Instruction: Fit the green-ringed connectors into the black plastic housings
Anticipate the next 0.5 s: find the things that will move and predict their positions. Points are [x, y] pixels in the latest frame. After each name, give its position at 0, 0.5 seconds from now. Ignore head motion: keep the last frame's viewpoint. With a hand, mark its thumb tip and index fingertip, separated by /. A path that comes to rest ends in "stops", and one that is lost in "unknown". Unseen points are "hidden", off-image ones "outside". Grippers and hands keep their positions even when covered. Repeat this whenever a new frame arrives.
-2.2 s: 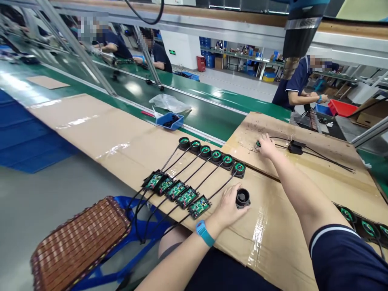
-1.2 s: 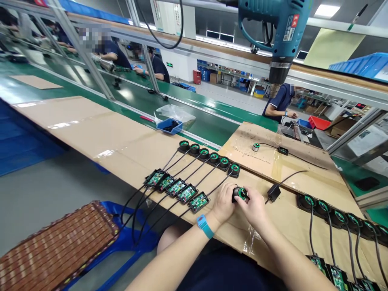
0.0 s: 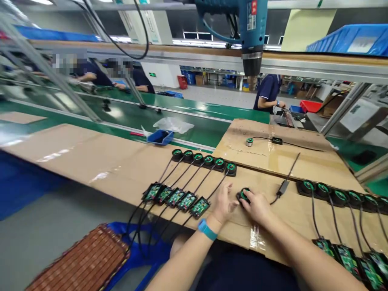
left hand: [237, 207]/[231, 184] [245, 204]/[245, 190]
right hand: [242, 200]/[241, 193] [285, 191]/[278, 188]

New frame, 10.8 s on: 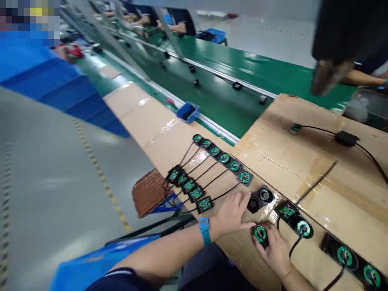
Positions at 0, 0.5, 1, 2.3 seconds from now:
large blue plastic bin: [97, 267] [97, 267] outside outside
left hand: [256, 227]/[250, 193] [154, 283]/[158, 249] outside outside

